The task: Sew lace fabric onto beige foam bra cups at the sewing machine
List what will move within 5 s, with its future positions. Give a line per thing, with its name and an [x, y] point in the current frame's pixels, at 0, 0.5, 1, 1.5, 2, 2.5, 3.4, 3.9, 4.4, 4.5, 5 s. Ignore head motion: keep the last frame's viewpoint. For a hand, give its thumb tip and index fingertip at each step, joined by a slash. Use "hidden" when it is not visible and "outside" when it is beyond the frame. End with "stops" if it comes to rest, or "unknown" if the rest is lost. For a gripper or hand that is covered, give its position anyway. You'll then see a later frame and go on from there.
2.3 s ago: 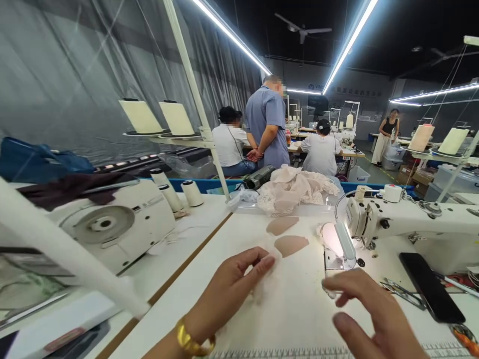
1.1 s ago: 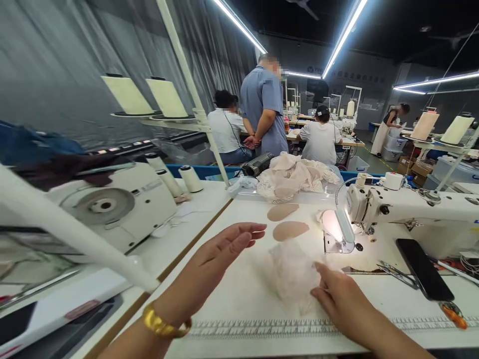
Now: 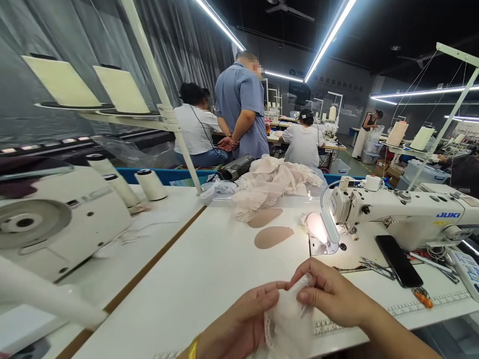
sheer cream lace piece: [289, 324] [307, 314] [307, 302] [304, 284] [307, 298] [320, 268] [318, 264] [323, 261] stops
beige teardrop foam pad: [263, 217] [263, 217] [263, 217] [271, 213] [304, 269] [312, 256] [320, 253] [326, 254] [327, 255] [327, 255] hidden
left hand: [283, 288]/[292, 290] [301, 287]/[308, 285] [309, 271]/[300, 273] [282, 213]/[277, 212] [314, 259]/[307, 273] [315, 253]/[302, 251] [310, 254]/[307, 264] [318, 260]/[324, 268] [318, 261]/[325, 267] [317, 262]/[326, 267] [321, 253]/[324, 259]
right hand: [293, 298]/[292, 287] [325, 282]/[325, 290] [328, 262]/[330, 276] [319, 261]/[323, 272] [325, 255]/[322, 265] [335, 253]/[328, 262] [332, 260]/[328, 272] [335, 264]/[330, 273] [335, 266]/[327, 275] [335, 264]/[327, 272] [337, 257]/[330, 261]

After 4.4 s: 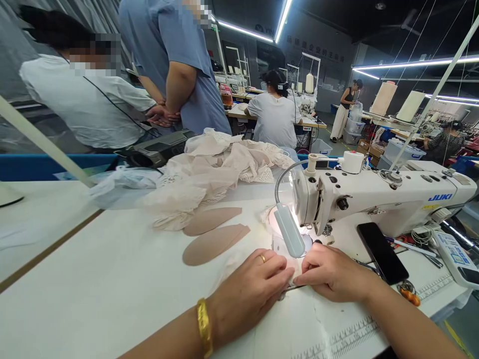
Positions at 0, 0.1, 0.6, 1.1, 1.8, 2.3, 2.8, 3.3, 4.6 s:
sheer cream lace piece: [292, 274] [291, 274] [293, 272] [297, 270] [296, 270] [296, 271] [292, 270] [271, 305] [285, 318]
beige teardrop foam pad: [295, 267] [295, 266] hidden hidden hidden hidden hidden [248, 339] [268, 354]
left hand: [282, 277]/[294, 281] [282, 278]/[294, 281] [289, 262]/[294, 268] [292, 257]/[297, 263] [293, 255]/[300, 260] [293, 253]/[299, 258] [280, 247]/[286, 255] [249, 315]/[274, 302] [266, 282]/[275, 283]
right hand: [307, 276]/[297, 290] [308, 273]/[297, 285] [312, 260]/[303, 267] [313, 257]/[312, 267] [313, 257]/[310, 266] [316, 259]/[312, 266] [311, 256]/[307, 266] [274, 324]/[289, 271] [300, 324]/[309, 270]

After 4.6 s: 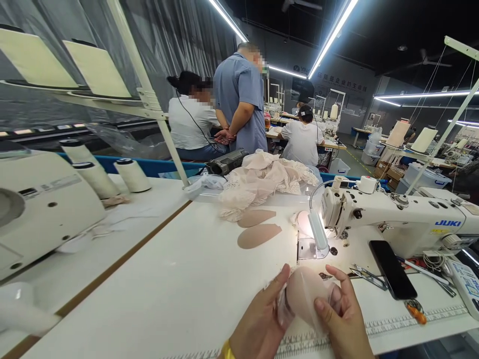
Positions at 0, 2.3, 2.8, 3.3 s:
sheer cream lace piece: [307, 296] [315, 271] [314, 274] [319, 268]
right hand: [318, 300]/[326, 268] [333, 262]/[319, 264] [330, 272]/[325, 280] [338, 258]/[329, 260]

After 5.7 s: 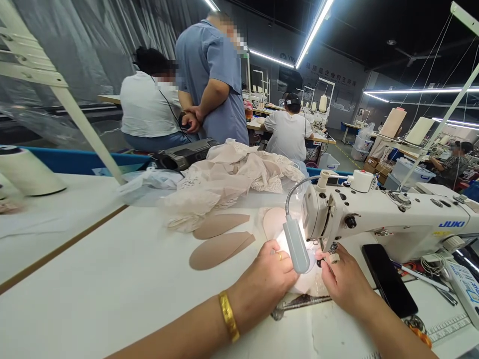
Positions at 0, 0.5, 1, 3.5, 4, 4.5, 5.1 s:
sheer cream lace piece: [305, 279] [306, 283] [299, 287] hidden hidden hidden hidden
sheer cream lace piece: hidden hidden hidden [184, 207] [238, 335] [285, 345] outside
small metal thread snips: hidden hidden hidden [364, 306] [364, 306] [353, 290] [267, 343]
right hand: [328, 265]/[315, 261] [325, 280]/[314, 286] [321, 279]/[312, 285] unknown

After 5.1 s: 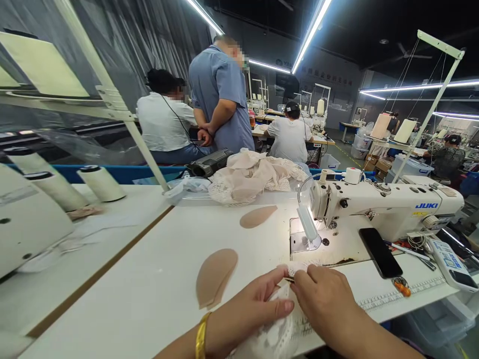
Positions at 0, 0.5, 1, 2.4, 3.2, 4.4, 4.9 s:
sheer cream lace piece: [290, 284] [298, 279] [288, 296] [291, 306] [291, 302] [291, 302] [287, 296]
sheer cream lace piece: [266, 339] [217, 273] [217, 273] [189, 247] hidden [188, 243] [188, 243]
small metal thread snips: [290, 280] [335, 264] [358, 260] stops
beige teardrop foam pad: [216, 276] [216, 276] [216, 276] [216, 276] [223, 259] [268, 264] [272, 251]
left hand: [300, 304]/[311, 283] [263, 287]/[282, 278] [290, 261]/[285, 275] [179, 237]/[178, 226] [213, 253]/[218, 257] [272, 233]/[268, 237] [265, 223]/[263, 215]
right hand: [298, 282]/[299, 293] [342, 271]/[337, 263] [288, 306]/[292, 267] [306, 263]/[309, 281] [305, 259]/[303, 274] [309, 263]/[311, 274] [305, 267]/[306, 278]

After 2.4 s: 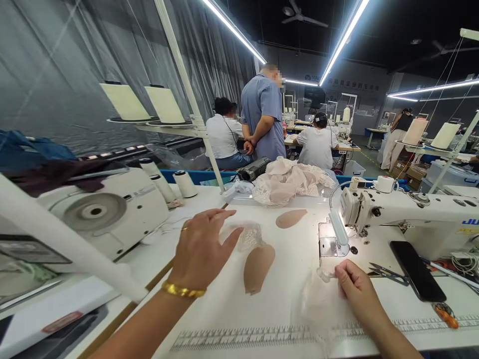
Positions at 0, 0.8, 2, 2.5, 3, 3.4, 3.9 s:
sheer cream lace piece: [322, 304] [323, 300] [322, 301] [318, 295] [319, 296] [325, 314] [339, 276]
beige teardrop foam pad: [258, 266] [266, 251] [303, 260] [306, 248] [306, 248] [306, 248] hidden
beige teardrop foam pad: [290, 217] [290, 217] [290, 217] [294, 212] [294, 207] [322, 283] [326, 255]
left hand: [237, 227]/[234, 218] [257, 245]/[260, 249] [304, 232]/[300, 236] [296, 223]/[294, 216] [293, 207]/[289, 209] [317, 269]/[314, 275] [318, 256]/[312, 258]
right hand: [336, 265]/[338, 284] [335, 261]/[332, 276] [339, 265]/[340, 277] [335, 269]/[335, 280] [336, 268]/[338, 277] [341, 268]/[343, 279] [351, 263]/[346, 266]

